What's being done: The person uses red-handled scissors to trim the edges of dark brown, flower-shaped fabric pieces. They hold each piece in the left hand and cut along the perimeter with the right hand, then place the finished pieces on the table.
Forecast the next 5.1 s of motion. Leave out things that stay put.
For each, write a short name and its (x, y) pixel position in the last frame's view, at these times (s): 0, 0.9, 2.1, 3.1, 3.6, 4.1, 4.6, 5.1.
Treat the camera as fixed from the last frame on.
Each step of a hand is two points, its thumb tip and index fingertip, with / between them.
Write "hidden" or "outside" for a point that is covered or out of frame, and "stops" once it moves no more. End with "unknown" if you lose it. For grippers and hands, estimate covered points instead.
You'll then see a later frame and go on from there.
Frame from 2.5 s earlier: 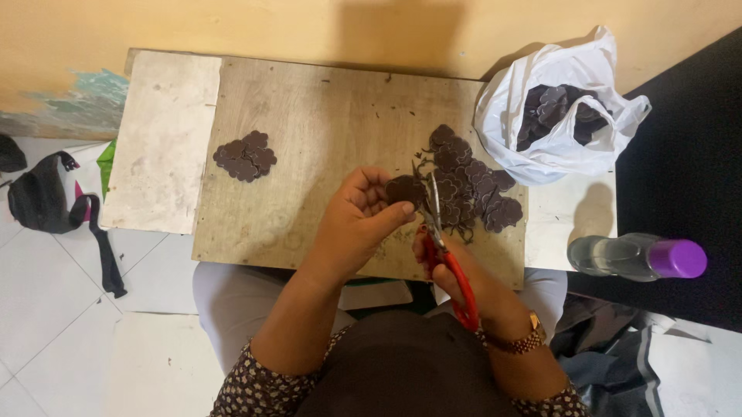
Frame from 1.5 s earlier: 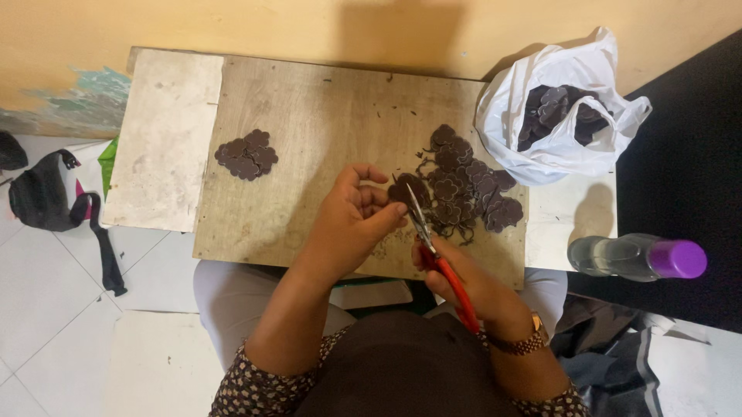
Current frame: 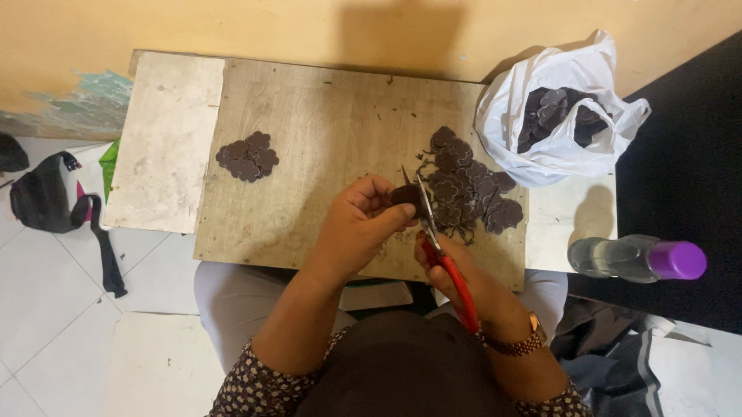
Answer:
dark brown flower-shaped fabric piece: (407, 199) (406, 202) (408, 209) (411, 211) (416, 214) (420, 219) (419, 219) (414, 217)
left hand: (407, 209)/(403, 202) (411, 206)/(405, 201) (414, 214)/(408, 206) (417, 213)/(415, 206) (418, 216)/(418, 213) (421, 219)/(417, 210) (418, 214)/(415, 209) (414, 209)/(415, 206)
right hand: (434, 272)/(420, 264) (431, 274)/(419, 263) (440, 283)/(414, 253) (436, 285)/(410, 246) (443, 280)/(415, 262) (441, 277)/(416, 257) (432, 265)/(416, 257) (433, 262)/(424, 264)

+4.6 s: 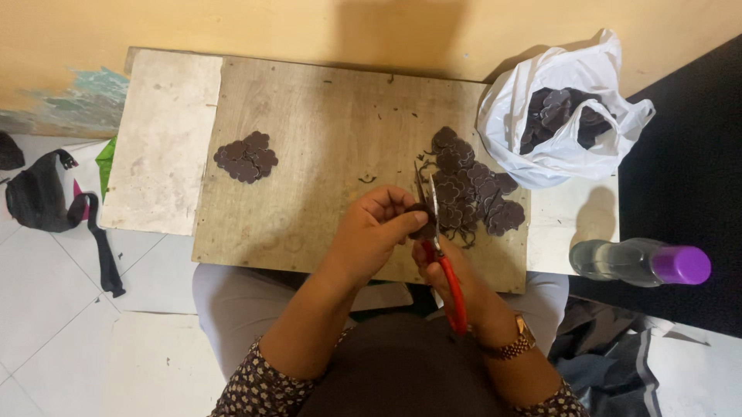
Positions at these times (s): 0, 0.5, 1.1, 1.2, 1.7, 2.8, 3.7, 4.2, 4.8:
dark brown flower-shaped fabric piece: (420, 221) (415, 219) (406, 221) (406, 220) (404, 217) (399, 215) (394, 214) (402, 205) (399, 207)
left hand: (419, 216)/(416, 211) (414, 211)/(416, 208) (407, 213)/(408, 212) (405, 210)/(406, 209) (406, 213)/(406, 211) (404, 208)/(407, 206) (403, 213)/(406, 208) (410, 204)/(414, 203) (409, 205)/(413, 208)
right hand: (433, 268)/(416, 259) (434, 265)/(424, 267) (430, 270)/(430, 274) (434, 270)/(429, 271) (432, 277)/(414, 263) (432, 266)/(423, 272) (422, 268)/(421, 270) (422, 263)/(413, 263) (424, 272)/(410, 255)

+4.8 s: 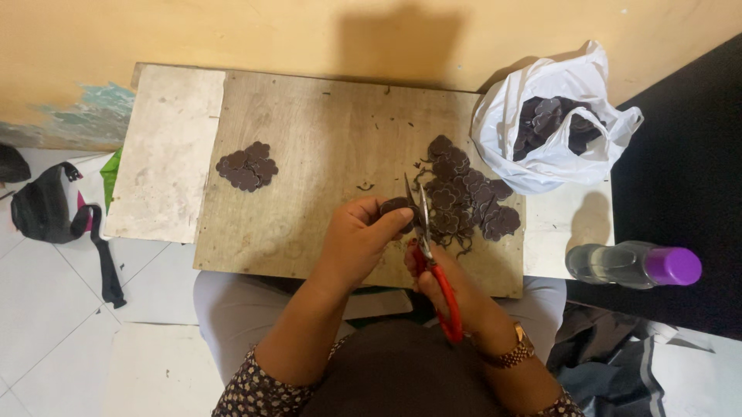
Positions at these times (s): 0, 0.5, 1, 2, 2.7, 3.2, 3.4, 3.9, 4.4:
right hand: (422, 276)/(408, 261) (423, 271)/(412, 271) (422, 269)/(416, 274) (421, 269)/(421, 275) (421, 272)/(415, 274) (422, 269)/(420, 277) (423, 267)/(420, 277) (422, 273)/(414, 276) (429, 275)/(421, 281)

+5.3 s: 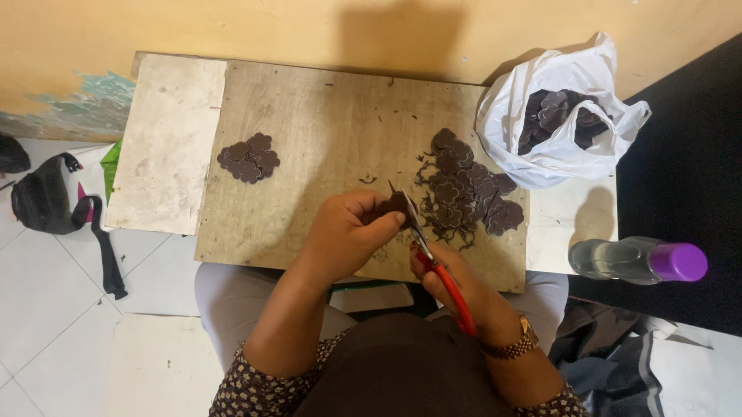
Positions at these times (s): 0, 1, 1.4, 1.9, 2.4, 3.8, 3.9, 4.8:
dark brown flower-shaped fabric piece: (397, 208) (406, 208) stops
left hand: (398, 217)/(394, 225) (404, 212)/(407, 207) (410, 213)/(410, 209) (410, 215)/(410, 209) (409, 215)/(407, 212) (419, 220)/(419, 217) (418, 220)/(418, 217) (412, 217)/(411, 216)
right hand: (429, 276)/(423, 277) (431, 276)/(416, 270) (436, 275)/(410, 266) (431, 279)/(416, 265) (435, 277)/(415, 267) (444, 281)/(409, 254) (443, 281)/(409, 252) (438, 285)/(412, 265)

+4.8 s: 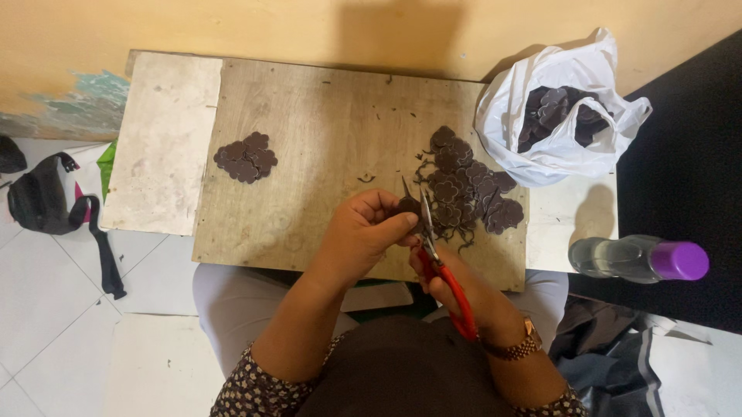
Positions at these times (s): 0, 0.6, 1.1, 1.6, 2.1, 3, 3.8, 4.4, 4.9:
right hand: (438, 285)/(411, 264) (437, 282)/(408, 246) (444, 280)/(406, 253) (442, 275)/(414, 250) (431, 275)/(416, 264) (429, 264)/(423, 269) (422, 263)/(421, 274) (424, 268)/(404, 252) (421, 268)/(406, 246)

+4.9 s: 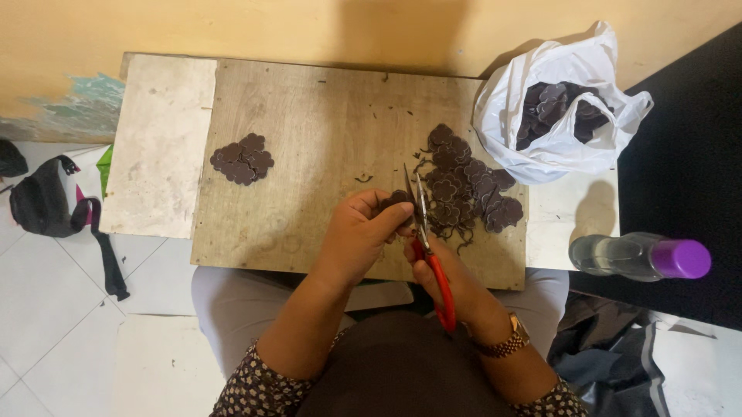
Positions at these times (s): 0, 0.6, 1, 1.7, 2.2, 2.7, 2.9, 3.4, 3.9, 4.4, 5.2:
left hand: (406, 206)/(407, 211) (403, 205)/(404, 205) (403, 203)/(405, 207) (402, 206)/(403, 206) (396, 207)/(399, 201) (399, 209)/(391, 193) (399, 204)/(392, 201) (403, 200)/(398, 198) (400, 200)/(395, 197) (397, 204)/(386, 186) (392, 217)/(377, 197)
right hand: (420, 268)/(405, 245) (418, 258)/(412, 264) (425, 267)/(408, 268) (417, 255)/(416, 266) (412, 267)/(409, 267) (408, 273)/(403, 264) (408, 273)/(404, 261) (410, 261)/(407, 257) (417, 253)/(411, 265) (416, 256)/(414, 267) (415, 275)/(421, 275)

